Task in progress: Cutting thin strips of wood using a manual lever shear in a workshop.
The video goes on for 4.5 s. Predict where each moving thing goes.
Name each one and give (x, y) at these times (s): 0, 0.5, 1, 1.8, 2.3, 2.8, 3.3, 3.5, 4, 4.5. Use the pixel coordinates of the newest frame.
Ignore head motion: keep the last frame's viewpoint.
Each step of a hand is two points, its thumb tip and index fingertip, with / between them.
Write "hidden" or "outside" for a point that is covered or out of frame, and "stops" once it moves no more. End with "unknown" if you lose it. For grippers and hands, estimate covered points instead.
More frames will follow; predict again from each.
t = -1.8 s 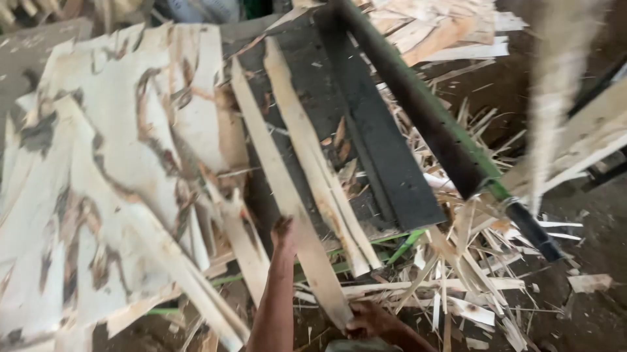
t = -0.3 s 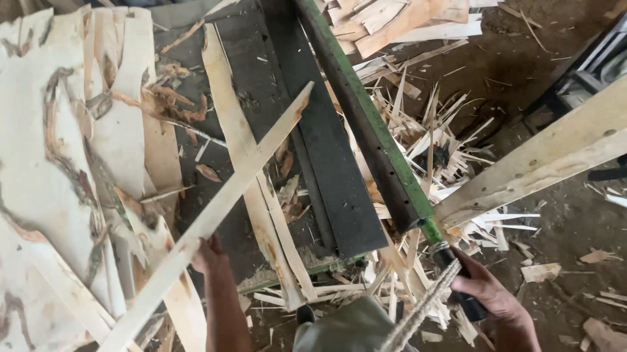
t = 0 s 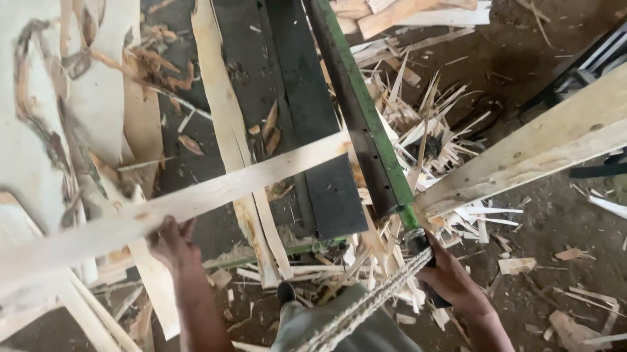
long pale veneer strip: (176, 205) (171, 191) (188, 186) (206, 190) (250, 138) (252, 161) (160, 153) (166, 193) (198, 183) (197, 182)
green shear lever with black handle: (367, 127) (370, 134) (372, 141) (357, 121) (366, 116) (366, 123) (369, 130) (368, 136) (377, 142) (377, 142)
left hand: (168, 221)/(155, 218) (173, 197)/(162, 191) (182, 194)/(168, 193) (246, 189)/(247, 183) (236, 274)/(218, 272) (260, 229)/(248, 223) (271, 195)/(259, 184) (271, 202)/(255, 194) (281, 230)/(269, 215) (281, 232)/(270, 217)
right hand: (412, 269)/(413, 231) (413, 263)/(414, 235) (407, 269)/(409, 254) (405, 260)/(404, 249) (412, 242)/(413, 240) (407, 242)/(409, 238) (402, 258)/(401, 240) (424, 274)/(406, 259) (371, 254)/(366, 245) (370, 254)/(365, 250)

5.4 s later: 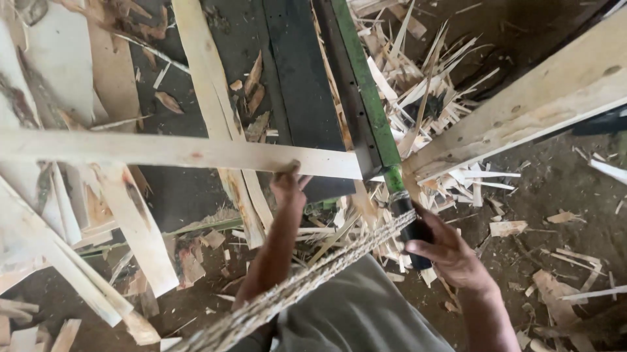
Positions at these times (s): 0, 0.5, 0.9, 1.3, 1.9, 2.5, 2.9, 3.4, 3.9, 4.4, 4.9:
long pale veneer strip: (171, 151) (167, 162) (185, 160) (179, 170) (141, 206) outside hidden hidden hidden hidden hidden
split tapered veneer strip: (214, 98) (214, 98) (214, 98) (214, 98) (214, 98) (214, 98) (214, 98) (185, 99) (193, 107) (248, 132) (294, 107)
green shear lever with black handle: (362, 88) (350, 84) (361, 67) (349, 95) (328, 71) stops
left hand: (297, 164)/(294, 159) (266, 139)/(260, 137) (276, 142)/(269, 139) (274, 147)/(267, 145) (271, 193)/(269, 190) outside (156, 282)/(154, 272) (214, 268)/(217, 257) (247, 217)/(252, 216) (293, 205)/(286, 192) (315, 192)/(303, 173)
right hand: (407, 240)/(397, 201) (395, 226)/(398, 199) (423, 213)/(417, 185) (386, 231)/(394, 208) (381, 203)/(380, 193) (132, 288)/(127, 257) (199, 263)/(199, 233) (256, 234)/(256, 203) (270, 237)/(271, 203) (326, 271)/(318, 245) (338, 252)/(334, 238)

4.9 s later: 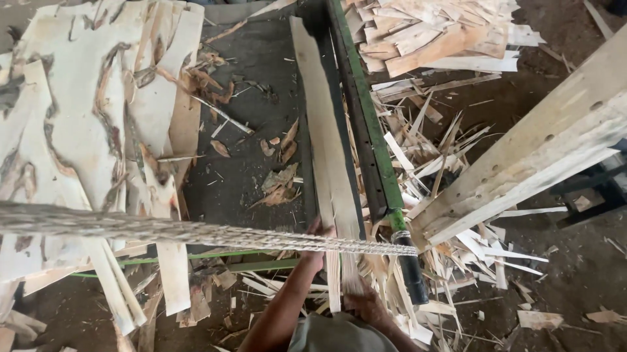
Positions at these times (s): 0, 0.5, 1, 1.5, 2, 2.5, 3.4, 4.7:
split tapered veneer strip: (324, 152) (340, 151) (340, 134) (339, 135) (338, 142) (338, 130) (335, 137) (323, 125)
green shear lever with black handle: (369, 132) (375, 133) (361, 126) (359, 122) (363, 127) (362, 126) (357, 133) (361, 128)
left hand: (334, 229)/(323, 213) (349, 257)/(342, 248) (351, 231)/(341, 218) (351, 239)/(341, 226) (354, 243)/(341, 231) (350, 229)/(339, 217) (352, 232)/(340, 220) (349, 215)/(326, 195)
right hand: (350, 297)/(346, 283) (408, 280)/(404, 264) (395, 268)/(406, 238) (407, 271)/(418, 233) (413, 274)/(420, 234) (413, 271)/(420, 231) (406, 262)/(413, 233) (395, 272)/(405, 251)

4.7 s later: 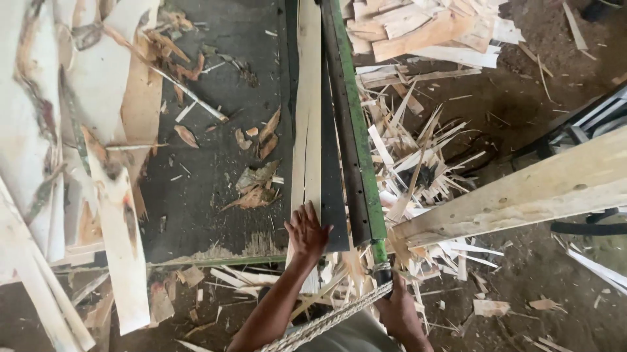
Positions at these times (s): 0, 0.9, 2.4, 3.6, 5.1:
split tapered veneer strip: (309, 122) (307, 147) (324, 150) (323, 143) (313, 171)
left hand: (331, 227)/(307, 203) (308, 242)/(305, 229) (331, 247)/(318, 229) (328, 244)/(323, 229) (330, 237)/(327, 236)
right hand: (375, 295)/(386, 272) (376, 297)/(387, 272) (380, 292)/(383, 274) (369, 290)/(374, 275) (351, 310)/(355, 283)

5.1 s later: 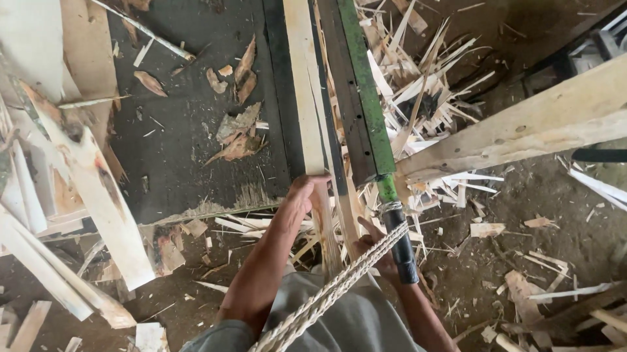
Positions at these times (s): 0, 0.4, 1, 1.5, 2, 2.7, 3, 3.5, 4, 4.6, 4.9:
split tapered veneer strip: (309, 108) (298, 106) (284, 95) (117, 70) (140, 147) (260, 138) (265, 133) (199, 129) (254, 143) (231, 176) (243, 146)
green shear lever with black handle: (361, 88) (361, 88) (361, 88) (361, 88) (362, 77) (362, 84) (377, 71) (362, 76) (362, 73) (369, 84) (364, 98)
left hand: (331, 177)/(329, 177) (320, 157)/(317, 153) (292, 127)/(303, 127) (120, 59)/(116, 48) (173, 135)/(174, 138) (254, 138)/(254, 139) (255, 136)/(252, 136) (243, 127)/(241, 123) (240, 145)/(244, 144) (239, 161)/(242, 153) (261, 135)/(258, 128)
right hand: (356, 247)/(359, 221) (379, 255)/(384, 240) (323, 243)/(334, 220) (366, 219)/(364, 202) (411, 201)/(405, 194) (387, 235)/(395, 213) (450, 209)/(421, 194) (393, 220)/(389, 214) (391, 226)/(393, 209) (393, 235)/(402, 216) (384, 236)/(394, 219)

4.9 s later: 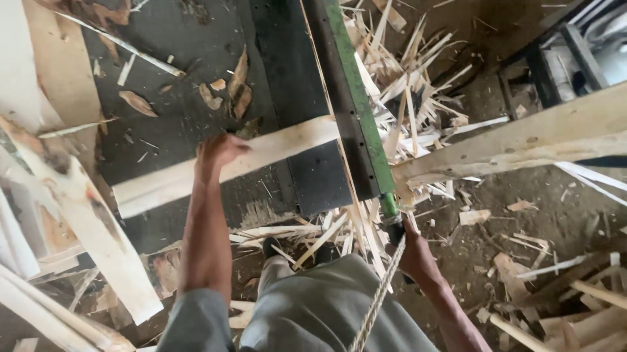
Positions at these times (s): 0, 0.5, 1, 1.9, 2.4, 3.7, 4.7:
split tapered veneer strip: (233, 164) (237, 159) (268, 182) (256, 192) (182, 192) hidden hidden
forked veneer piece with dark knot: (90, 225) (90, 225) (90, 225) (90, 225) (90, 225) (77, 228) (236, 233)
green shear lever with black handle: (358, 108) (356, 98) (367, 106) (300, 25) stops
left hand: (251, 151)/(246, 143) (253, 151)/(245, 143) (256, 171)/(257, 170) (301, 238)/(296, 236) (257, 268)/(249, 254) (75, 337)/(71, 322) (235, 299)/(234, 276)
right hand: (389, 244)/(397, 226) (410, 223)/(397, 223) (401, 244)/(402, 230) (322, 267)/(315, 248) (280, 268)/(276, 257) (142, 299)/(153, 276) (248, 316)/(248, 307)

